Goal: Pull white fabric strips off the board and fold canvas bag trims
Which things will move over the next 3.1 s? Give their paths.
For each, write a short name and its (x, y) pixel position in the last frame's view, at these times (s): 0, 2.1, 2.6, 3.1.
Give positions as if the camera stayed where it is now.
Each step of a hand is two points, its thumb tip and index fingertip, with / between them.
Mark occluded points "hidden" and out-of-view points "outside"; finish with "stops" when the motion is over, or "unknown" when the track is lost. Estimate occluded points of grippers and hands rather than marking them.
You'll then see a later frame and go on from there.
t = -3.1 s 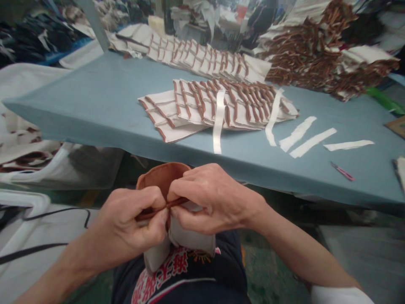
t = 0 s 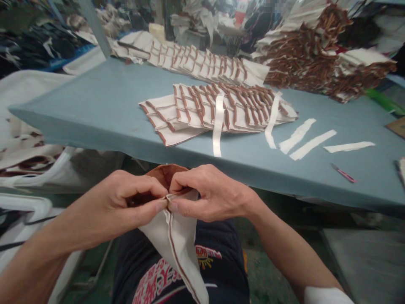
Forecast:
cream canvas bag with brown lining and trim: (175, 226) (176, 235) (181, 238) (180, 235)
left hand: (163, 199)/(163, 212) (153, 206)/(154, 211) unknown
right hand: (170, 207)/(184, 204) (167, 207)/(183, 205) (175, 206)/(191, 207) (175, 197)/(190, 199)

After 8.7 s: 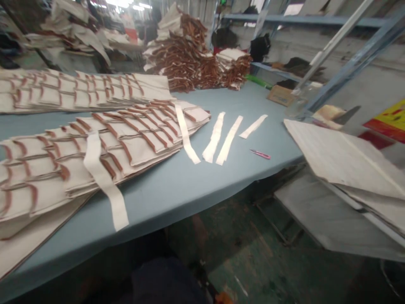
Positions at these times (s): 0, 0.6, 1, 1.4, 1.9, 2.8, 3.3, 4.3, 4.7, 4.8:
cream canvas bag with brown lining and trim: hidden hidden outside (112, 300) (123, 303) (122, 296) (91, 272) outside outside outside
white fabric strip: (103, 180) (103, 180) (103, 180) (101, 183) (100, 182) (91, 198) (110, 121) hidden outside outside

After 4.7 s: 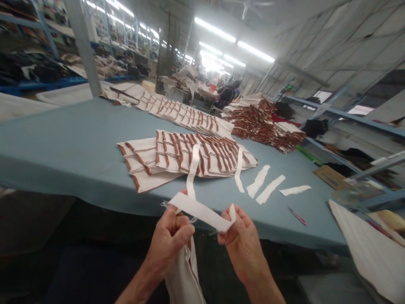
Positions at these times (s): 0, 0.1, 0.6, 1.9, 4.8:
cream canvas bag with brown lining and trim: (184, 272) (184, 275) (165, 293) outside (127, 292)
white fabric strip: (202, 213) (200, 227) (184, 259) (170, 260) (138, 284)
left hand: (195, 221)/(187, 196) (190, 218)/(187, 201) (171, 243)/(178, 243) (138, 259)/(150, 246) (132, 264)/(130, 298)
right hand: (230, 208)/(226, 220) (231, 229)/(225, 244) (201, 261)/(195, 264) (169, 248)/(169, 266) (139, 265)/(148, 275)

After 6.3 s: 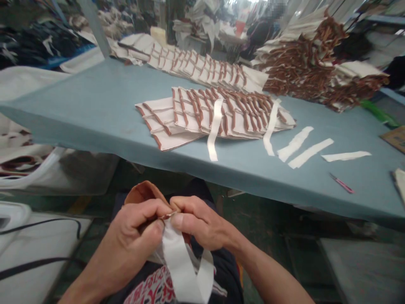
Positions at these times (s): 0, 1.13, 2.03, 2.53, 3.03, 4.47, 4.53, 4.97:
cream canvas bag with brown lining and trim: (166, 238) (169, 252) (173, 240) (178, 238) (179, 247) (183, 252) (184, 255) (180, 259)
white fabric strip: (184, 277) (158, 282) (168, 287) (174, 285) (169, 288) (164, 284) (163, 286) (161, 293)
left hand: (165, 220)/(166, 238) (143, 225)/(153, 231) (151, 228)/(160, 234) (161, 223)/(163, 239) (155, 242)/(151, 242) (179, 225)/(149, 243) (179, 230)/(147, 247) (167, 242)/(136, 264)
right hand: (165, 225)/(183, 225) (159, 234)/(173, 235) (174, 244)/(178, 245) (187, 233)/(184, 239) (178, 234)/(179, 236) (180, 225)/(185, 239) (177, 231)/(184, 243) (158, 255)/(174, 248)

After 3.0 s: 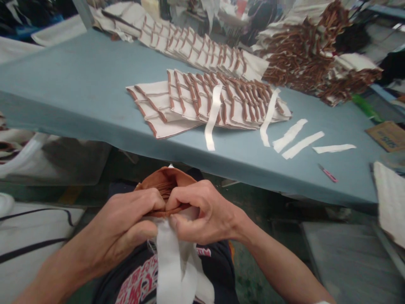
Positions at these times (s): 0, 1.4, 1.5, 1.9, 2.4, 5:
cream canvas bag with brown lining and trim: (178, 232) (183, 237) (184, 239) (180, 244) (161, 237) (139, 217)
white fabric strip: (170, 270) (165, 267) (164, 268) (162, 275) (131, 264) hidden
left hand: (155, 228)/(150, 229) (179, 211)/(147, 230) (179, 217)/(146, 233) (166, 228)/(135, 249) (123, 213)/(113, 233) (156, 272)/(113, 276)
right hand: (178, 221)/(178, 222) (180, 211)/(185, 225) (177, 217)/(184, 228) (158, 241)/(173, 234) (175, 192)/(177, 205) unknown

